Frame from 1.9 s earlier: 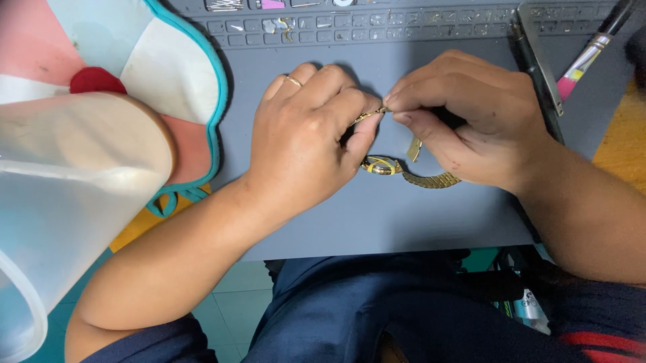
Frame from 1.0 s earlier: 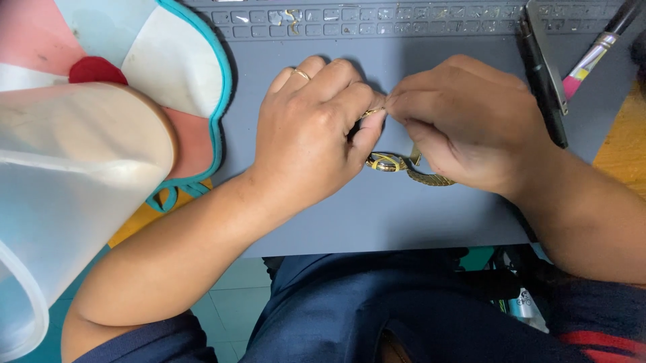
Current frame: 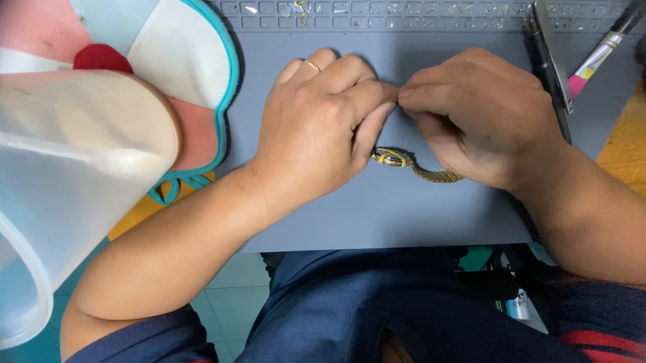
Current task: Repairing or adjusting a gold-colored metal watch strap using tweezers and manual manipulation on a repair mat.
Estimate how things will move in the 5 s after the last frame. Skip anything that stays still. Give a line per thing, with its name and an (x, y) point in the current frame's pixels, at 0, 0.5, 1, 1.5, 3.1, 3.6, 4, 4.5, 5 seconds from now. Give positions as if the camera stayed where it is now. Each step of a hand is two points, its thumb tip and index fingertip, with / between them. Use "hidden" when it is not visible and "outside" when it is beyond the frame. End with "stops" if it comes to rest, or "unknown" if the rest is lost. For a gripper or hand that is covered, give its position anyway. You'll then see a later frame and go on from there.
gold metal wristwatch: (391, 157) (392, 157) (394, 156) (394, 157) (397, 165) (395, 167) (398, 168) (402, 164) (420, 167)
gold folding clasp: hidden hidden (410, 107) hidden (463, 91) stops
left hand: (391, 99)/(392, 99) (391, 101)/(392, 103) (393, 103)/(395, 108) (393, 102)/(395, 104) (386, 104)/(386, 90) (389, 104)/(390, 82) (391, 106)/(394, 79) (387, 121)/(391, 92) (424, 126)/(415, 130)
right hand: (418, 86)/(404, 102) (415, 95)/(405, 105) (404, 116)/(416, 107) (408, 105)/(411, 100) unknown

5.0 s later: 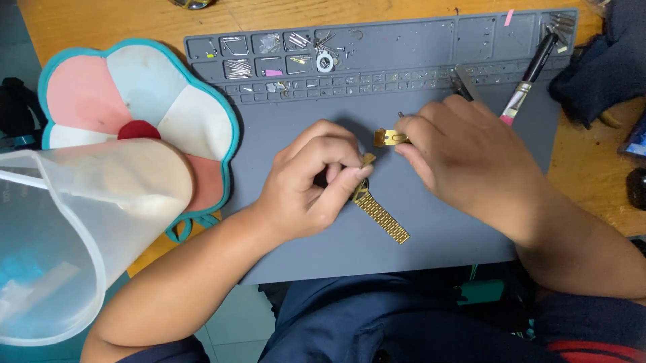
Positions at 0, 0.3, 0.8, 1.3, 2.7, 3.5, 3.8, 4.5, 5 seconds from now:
gold metal wristwatch: (363, 194) (363, 184) (386, 167) (342, 151) (380, 225) (387, 223) (387, 224) (376, 224) (374, 224)
metal tweezers: (466, 83) (466, 83) (466, 83) (466, 83) hidden (488, 84) (546, 71) (346, 74) (340, 69)
left hand: (363, 164)/(355, 167) (342, 173)/(328, 167) (377, 192)/(391, 139) (329, 163)/(354, 152) (366, 229)/(390, 235) (374, 229)/(392, 235) (373, 229)/(391, 237) (361, 228)/(364, 241) (360, 225)/(362, 241)
right hand: (401, 151)/(403, 132) (381, 192)/(364, 164) (407, 168)/(400, 155) (461, 101)/(456, 81) (456, 64)/(449, 43) (492, 110)/(502, 83) (501, 74)/(519, 55) (317, 78)/(330, 65) (311, 74)/(324, 62)

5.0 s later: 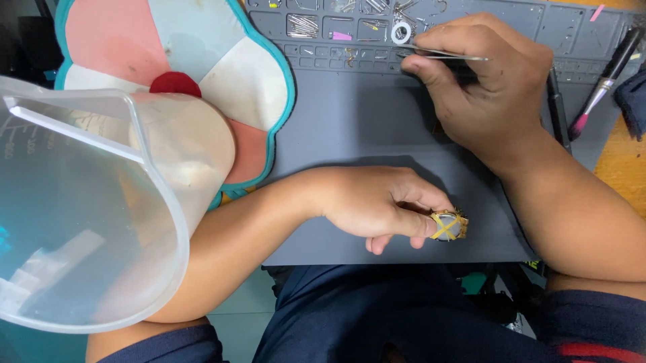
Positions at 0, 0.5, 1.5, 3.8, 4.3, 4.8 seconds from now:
gold metal wristwatch: (446, 226) (446, 225) (460, 212) (457, 196) (458, 201) (456, 205)
metal tweezers: (442, 53) (442, 51) (612, 6) hidden hidden hidden
left hand: (432, 226)/(427, 242) (434, 226)/(428, 241) (454, 212)/(463, 224) (464, 211)/(453, 209) (464, 215)/(451, 213) (460, 220)/(447, 218)
right hand: (404, 54)/(424, 42) (406, 45)/(422, 46) outside/(570, 16) unknown

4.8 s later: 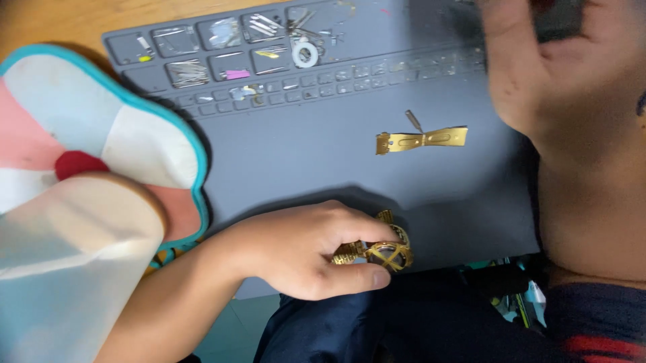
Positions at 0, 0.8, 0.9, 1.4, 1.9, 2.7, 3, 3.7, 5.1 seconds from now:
gold metal wristwatch: (388, 253) (361, 261) (359, 263) (360, 256) (356, 256) (356, 255) (358, 255) (355, 256) (341, 265)
metal tweezers: hidden (229, 62) (208, 62) (210, 33) (203, 48) (194, 34) (196, 36) (191, 38) (209, 120)
left hand: (387, 277)/(381, 267) (360, 288)/(353, 284) (357, 289)/(348, 285) (356, 288)/(356, 284) (353, 287)/(348, 283) (356, 285)/(346, 280) (356, 285)/(349, 281) (352, 286)/(347, 280) (336, 296)/(343, 288)

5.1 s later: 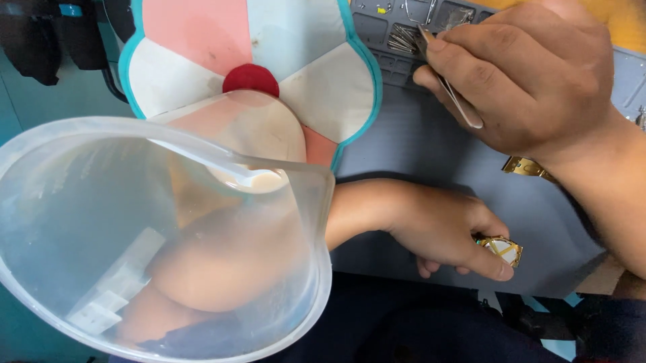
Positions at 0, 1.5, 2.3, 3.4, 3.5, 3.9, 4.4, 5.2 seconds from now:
gold metal wristwatch: (502, 251) (513, 253) (539, 239) stops
metal tweezers: (450, 86) hidden outside outside outside outside outside outside
left hand: (510, 275)/(480, 273) (521, 277)/(490, 272) (552, 261)/(523, 246) (560, 257)/(526, 244) stops

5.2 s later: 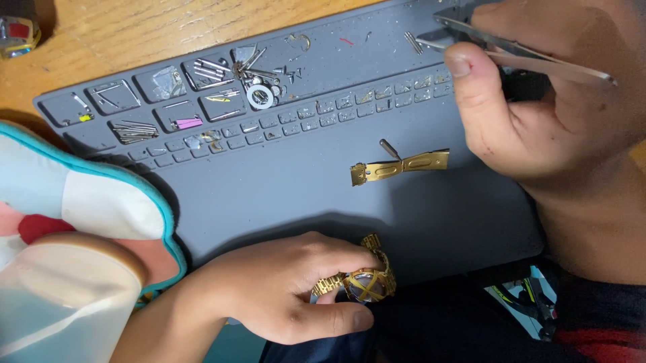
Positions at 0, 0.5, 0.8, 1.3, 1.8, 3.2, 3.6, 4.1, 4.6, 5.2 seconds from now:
gold metal wristwatch: (367, 283) (368, 283) (368, 284) (367, 285) (366, 286) (328, 342) (351, 330) (345, 344) (348, 328) (344, 308)
metal tweezers: (525, 56) (518, 61) (528, 55) (526, 57) (518, 56) hidden (112, 227) (476, 176) (469, 209) (461, 249)
left hand: (369, 317)/(361, 294) (369, 317)/(363, 294) (370, 318)/(364, 293) (369, 319)/(362, 295) (370, 321)/(359, 297) outside/(330, 350) (350, 357)/(371, 336) (336, 355)/(382, 339) (332, 345)/(379, 327) (331, 331)/(358, 329)
right hand: (465, 39)/(492, 71) (458, 43)/(479, 56) (468, 37)/(496, 72) (465, 45)/(498, 71) (467, 36)/(483, 59) unknown

